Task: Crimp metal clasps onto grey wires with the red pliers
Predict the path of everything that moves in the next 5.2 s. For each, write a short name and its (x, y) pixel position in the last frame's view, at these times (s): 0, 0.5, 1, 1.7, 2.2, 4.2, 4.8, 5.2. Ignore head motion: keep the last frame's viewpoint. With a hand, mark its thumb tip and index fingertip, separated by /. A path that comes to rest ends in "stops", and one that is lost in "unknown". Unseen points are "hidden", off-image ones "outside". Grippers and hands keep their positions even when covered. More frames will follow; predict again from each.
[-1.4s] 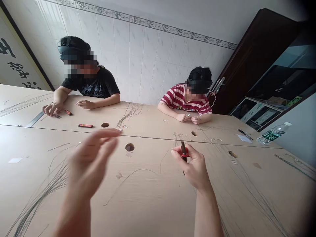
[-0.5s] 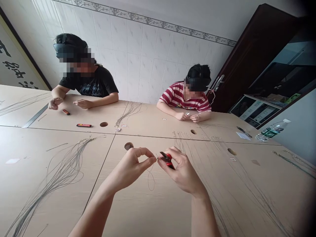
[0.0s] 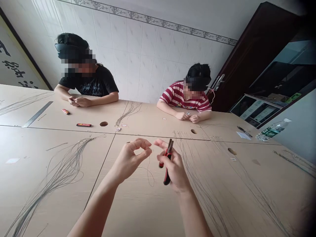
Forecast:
red and black pliers: (168, 161) (220, 221) hidden hidden hidden (176, 193) (163, 202) (139, 173)
left hand: (151, 149)/(150, 156) (166, 125)/(165, 129) (173, 127)/(171, 127) (171, 131)/(169, 129) (171, 131)/(169, 128) (102, 159)/(105, 161) (91, 141)/(90, 139) (107, 147)/(110, 141)
right hand: (158, 156)/(156, 142) (213, 218)/(205, 215) outside outside outside (170, 184)/(169, 175) (153, 200)/(152, 195) unknown

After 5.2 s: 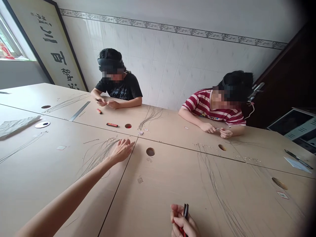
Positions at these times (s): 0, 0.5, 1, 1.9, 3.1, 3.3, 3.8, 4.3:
red and black pliers: (162, 183) (142, 152) (136, 144) hidden (243, 136) (231, 161) (209, 168) (188, 165)
thin grey wire: hidden (121, 137) (118, 134) hidden hidden hidden (172, 201) (162, 185)
left hand: (130, 148)/(133, 143) (111, 156)/(113, 149) (107, 158)/(109, 151) (124, 148)/(118, 139) (124, 148)/(118, 137) (125, 145)/(123, 136) (182, 154)/(181, 145) (167, 139)/(164, 145)

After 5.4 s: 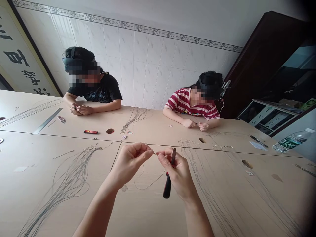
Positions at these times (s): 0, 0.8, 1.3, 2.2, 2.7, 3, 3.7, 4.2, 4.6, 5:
red and black pliers: (170, 172) (170, 172) (172, 171) (174, 174) (174, 176) (174, 175) (175, 173) stops
left hand: (153, 151)/(151, 158) (158, 150)/(155, 160) (159, 153)/(154, 163) (158, 155)/(155, 162) (158, 155)/(157, 160) (157, 154)/(155, 160) (155, 155)/(156, 159) (156, 157)/(157, 160) (156, 157)/(157, 163) (157, 157)/(157, 160)
right hand: (159, 155)/(158, 159) (160, 156)/(161, 158) (162, 156)/(163, 160) (164, 157)/(166, 167) (162, 159)/(163, 166) (161, 159)/(163, 167) (164, 160)/(165, 166) stops

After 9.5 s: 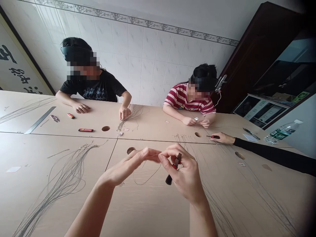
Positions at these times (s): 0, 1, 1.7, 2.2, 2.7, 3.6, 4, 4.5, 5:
red and black pliers: (174, 167) (171, 176) (197, 166) (175, 165) (170, 166) (168, 176) (176, 169) stops
thin grey wire: (146, 182) (125, 157) (164, 161) (150, 157) (146, 157) (143, 159) (142, 151) (138, 152) (139, 152)
left hand: (149, 150)/(159, 160) (58, 130)/(69, 116) (166, 158)/(171, 186) (137, 157)/(152, 200) (99, 139)/(120, 119) (138, 132)/(153, 133) (157, 147)/(163, 160) (154, 156)/(156, 161) (153, 156)/(154, 163)
right hand: (163, 156)/(164, 164) (158, 166)/(158, 173) (185, 151)/(185, 156) (166, 152)/(167, 160) (162, 154)/(162, 162) (156, 164)/(154, 169) (164, 157)/(165, 165) stops

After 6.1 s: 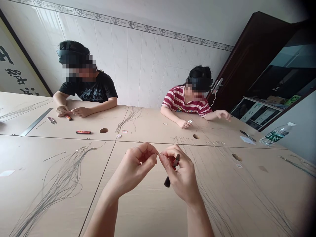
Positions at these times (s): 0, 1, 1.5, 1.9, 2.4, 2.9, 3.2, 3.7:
red and black pliers: (173, 169) (171, 163) (150, 171) (163, 155) (158, 152) (157, 166) (156, 163) (155, 175)
thin grey wire: (141, 151) (148, 149) (143, 145) (148, 148) (149, 148) (145, 144) (144, 141) (144, 140)
left hand: (153, 157)/(156, 160) (146, 147)/(146, 154) (143, 145)/(141, 150) (147, 147)/(145, 154) (148, 148)/(146, 154) (144, 144)/(143, 149) (143, 140)/(143, 146) (143, 139)/(142, 145)
right hand: (162, 156)/(164, 165) (171, 143)/(165, 146) (149, 169)/(150, 164) (152, 150)/(153, 148) (152, 148)/(154, 156) (156, 167)/(154, 155) (150, 166)/(150, 158) (152, 182)/(147, 169)

